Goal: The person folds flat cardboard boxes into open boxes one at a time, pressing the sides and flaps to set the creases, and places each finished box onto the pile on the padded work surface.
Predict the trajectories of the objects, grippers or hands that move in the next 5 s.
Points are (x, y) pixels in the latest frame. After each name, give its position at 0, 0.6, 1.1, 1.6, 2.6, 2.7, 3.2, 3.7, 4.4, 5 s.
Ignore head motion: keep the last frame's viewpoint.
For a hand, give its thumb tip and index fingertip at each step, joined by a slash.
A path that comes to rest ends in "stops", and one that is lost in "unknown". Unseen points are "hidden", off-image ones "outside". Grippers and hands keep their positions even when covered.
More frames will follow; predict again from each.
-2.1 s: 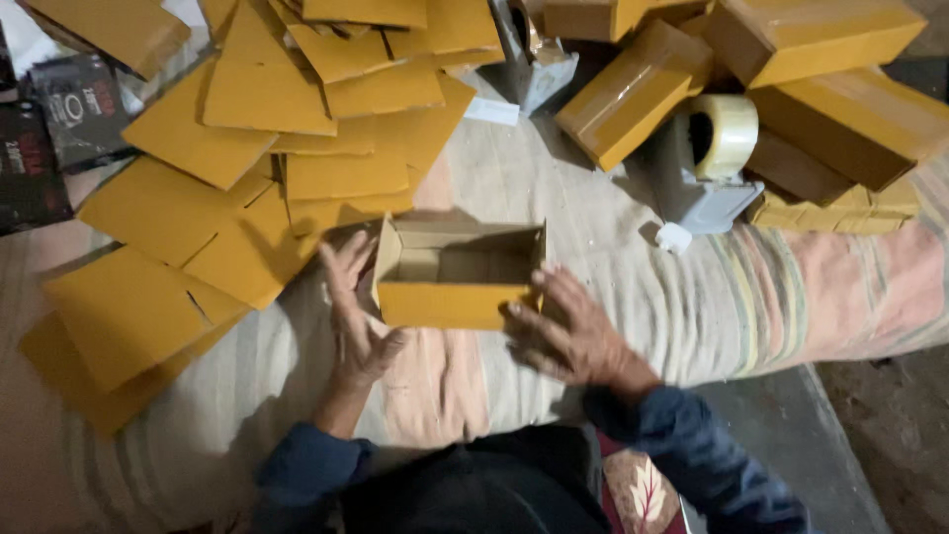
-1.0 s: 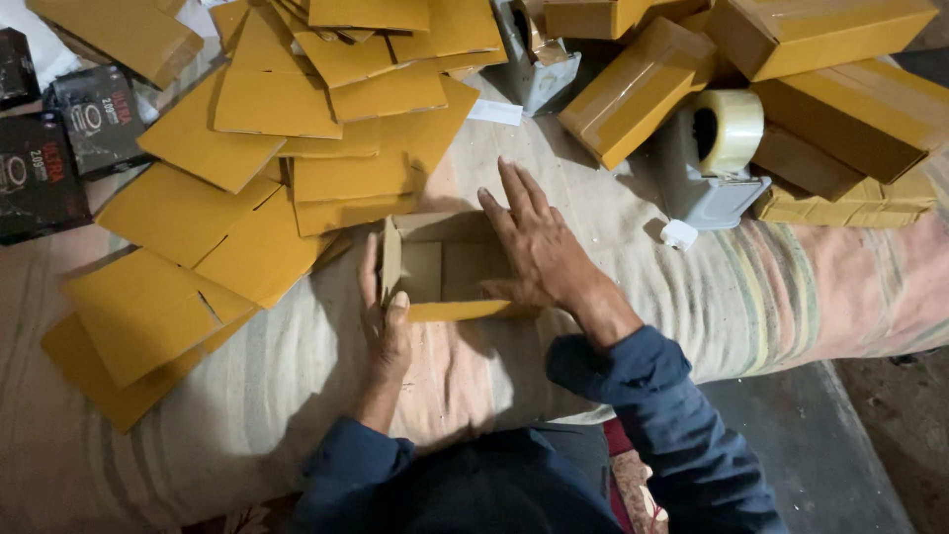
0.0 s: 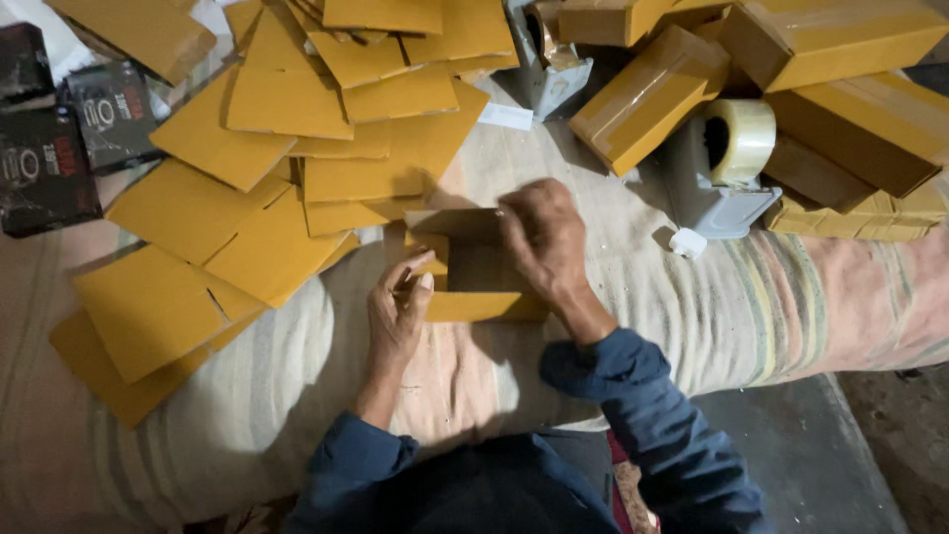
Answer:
left hand: (426, 278)/(425, 255) (428, 262)/(398, 226) (368, 272)/(400, 238) (426, 254)/(411, 224) (450, 223)/(436, 231) (453, 223)/(437, 231) (444, 229)/(429, 230) (430, 223)/(420, 225) (440, 224)/(436, 218) (475, 225)/(466, 218)
right hand: (495, 227)/(496, 210) (477, 260)/(495, 225) (392, 288)/(410, 228) (476, 264)/(494, 220) (499, 229)/(508, 231) (506, 234)/(516, 237) (468, 236)/(481, 229) (439, 240)/(455, 227) (448, 246)/(459, 231) (476, 238)/(494, 228)

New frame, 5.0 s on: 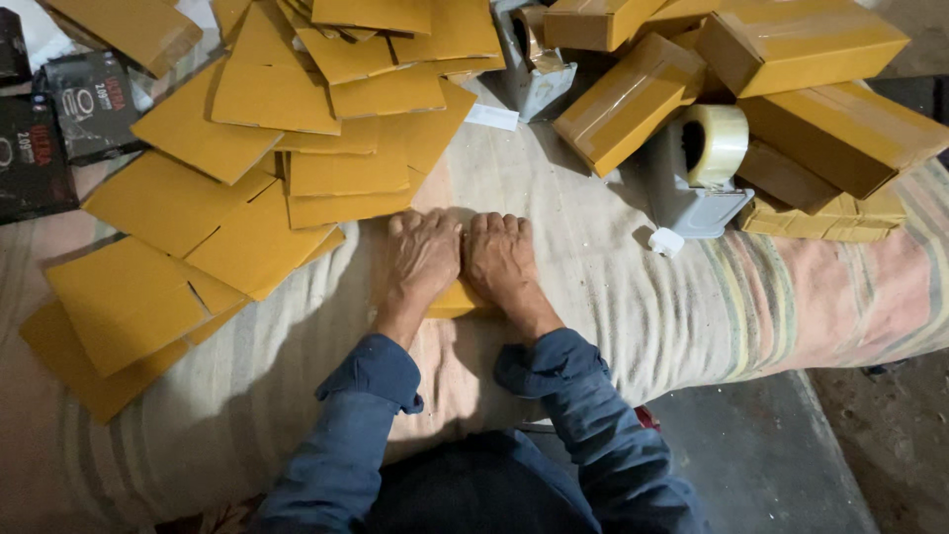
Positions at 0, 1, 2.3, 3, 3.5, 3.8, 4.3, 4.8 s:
small yellow cardboard box: (461, 270) (455, 273) (459, 269) (465, 270) (463, 273) (470, 278) (365, 232) hidden
small yellow cardboard box: (182, 260) (182, 260) (182, 260) (182, 260) (182, 260) (182, 260) (182, 260) (212, 301)
left hand: (461, 224)/(452, 217) (423, 329)/(415, 254) (446, 297)/(421, 247) (457, 237)/(440, 230) (451, 235)/(421, 224) (423, 245)/(407, 231) (258, 265)/(285, 265) (268, 320)/(308, 338)
right hand: (462, 237)/(480, 227) (481, 321)/(492, 236) (496, 297)/(513, 241) (465, 246)/(482, 225) (465, 248)/(482, 234) (498, 265)/(535, 230) (434, 254)/(444, 206) (426, 338)/(413, 307)

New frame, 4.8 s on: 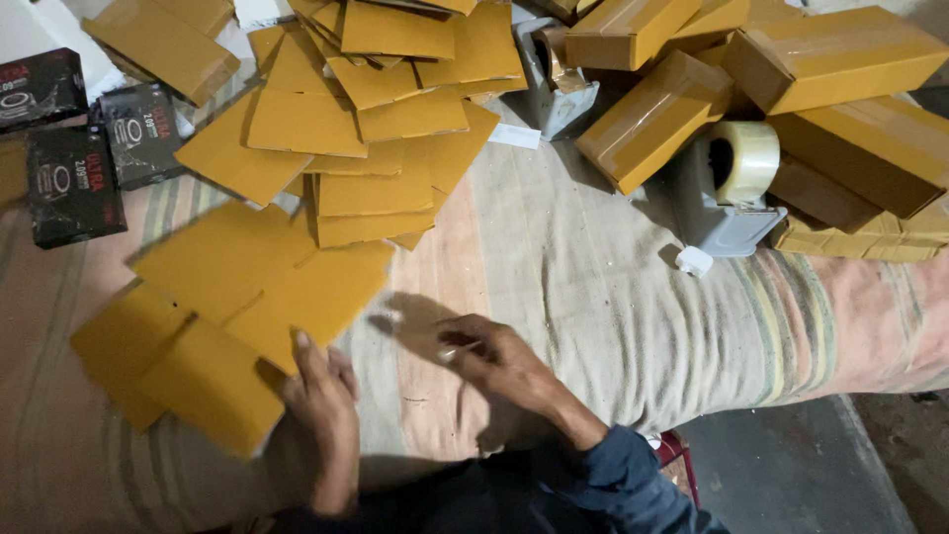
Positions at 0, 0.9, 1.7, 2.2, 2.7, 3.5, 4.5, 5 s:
small yellow cardboard box: (245, 319) (509, 273) (494, 285) (490, 297) (493, 291) stops
left hand: (296, 336)/(333, 353) (402, 333)/(397, 310) (370, 252)/(418, 223) (444, 338)/(386, 254) (446, 338)/(401, 261) (464, 342)/(413, 278) (463, 359)/(449, 293) (490, 334)/(475, 305)
right hand: (448, 355)/(436, 324) (660, 249)/(635, 227) (597, 312)/(594, 281) (591, 319)/(586, 265) (507, 299)/(521, 237) (483, 330)/(499, 235) (600, 276)/(590, 256) (585, 281)/(570, 272)

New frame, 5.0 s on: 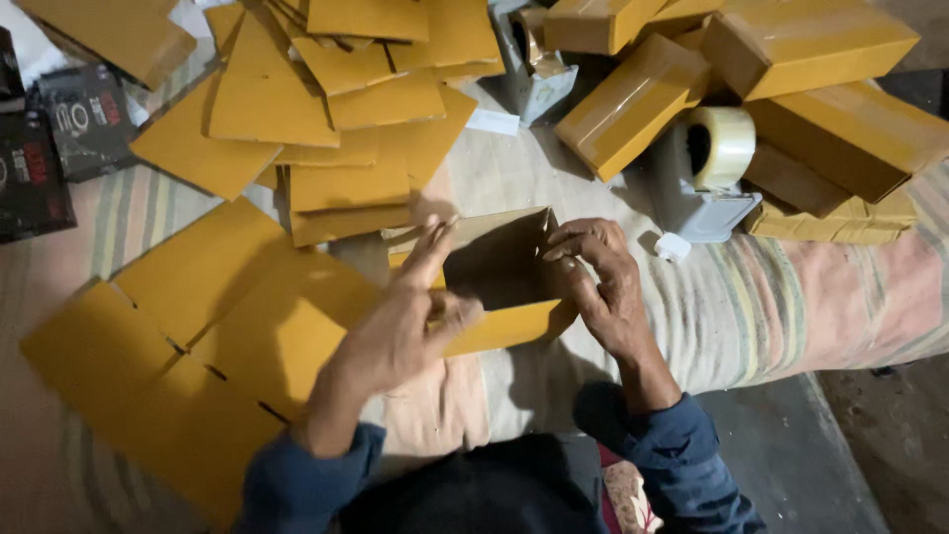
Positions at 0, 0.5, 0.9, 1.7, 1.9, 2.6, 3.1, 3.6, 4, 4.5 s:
small yellow cardboard box: (482, 285) (475, 287) (468, 287) (467, 297) (475, 259) (459, 253) (470, 253) stops
left hand: (473, 326)/(456, 296) (483, 335)/(492, 229) (453, 285)/(419, 219) (411, 298)/(400, 254) (413, 260)/(408, 220) (414, 248)/(405, 204) (448, 194)/(442, 188) (446, 199)/(437, 205) (485, 216)/(475, 205) (442, 202)/(431, 203)
right hand: (567, 270)/(552, 260) (557, 292)/(539, 272) (523, 264)/(564, 211) (511, 262)/(528, 223) (522, 233)/(530, 202) (480, 223)/(496, 189) (509, 218)/(519, 207) (518, 225)/(519, 208) (509, 221)/(518, 209) (484, 211)/(489, 204)

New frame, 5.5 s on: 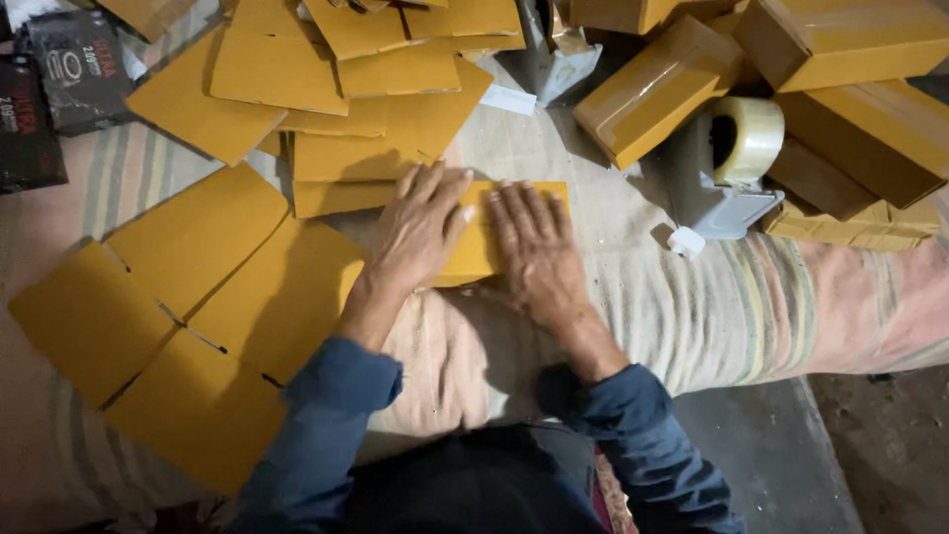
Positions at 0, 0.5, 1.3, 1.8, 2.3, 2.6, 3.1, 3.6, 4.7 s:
small yellow cardboard box: (486, 231) (487, 231) (481, 227) (489, 219) (488, 256) (481, 229) (485, 214) (489, 215) (477, 227)
left hand: (468, 214)/(466, 173) (453, 291)/(454, 207) (465, 269)/(466, 195) (443, 239)/(432, 178) (400, 216)/(419, 227) (431, 207)/(407, 184) (426, 186)/(413, 173) (445, 216)/(441, 182) (440, 202)/(421, 172)
right hand: (476, 289)/(496, 190) (518, 286)/(540, 199) (487, 258)/(489, 197) (546, 244)/(545, 180) (565, 233)/(566, 217) (552, 212)/(574, 191) (500, 239)/(495, 143) (541, 164)/(540, 173) (473, 200)/(491, 172)

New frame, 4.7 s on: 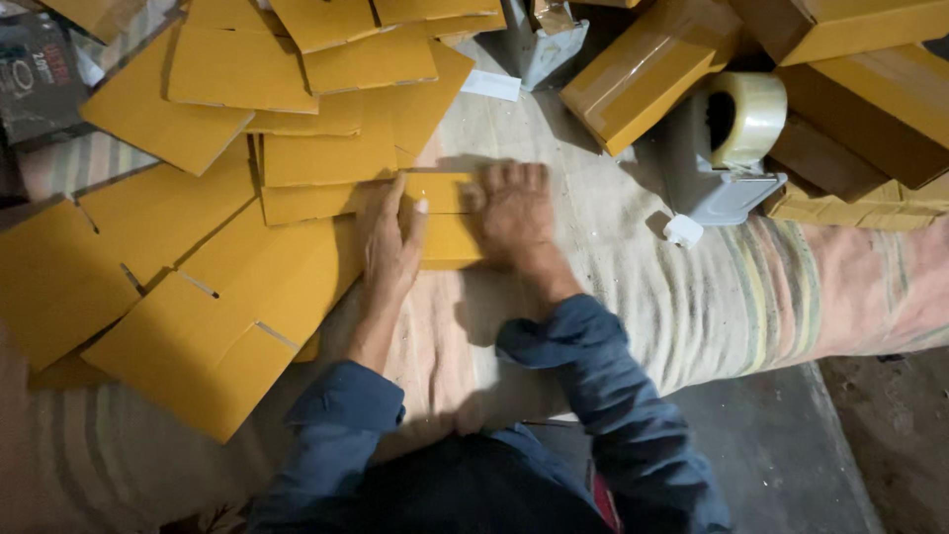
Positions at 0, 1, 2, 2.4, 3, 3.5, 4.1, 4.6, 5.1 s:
small yellow cardboard box: (467, 220) (475, 266) (472, 262) stops
left hand: (426, 197)/(404, 165) (459, 239)/(437, 213) (458, 237)/(450, 217) (445, 206)/(437, 214) (457, 201)/(449, 209) (474, 320)/(465, 225) (474, 324)/(468, 232) (461, 257)/(446, 215) (455, 244)/(437, 203)
right hand: (462, 191)/(479, 160) (497, 238)/(519, 201) (475, 238)/(484, 212) (479, 203)/(496, 215) (468, 208)/(482, 217) (475, 309)/(480, 218) (490, 309)/(489, 223) (483, 255)/(494, 209) (483, 233)/(504, 189)

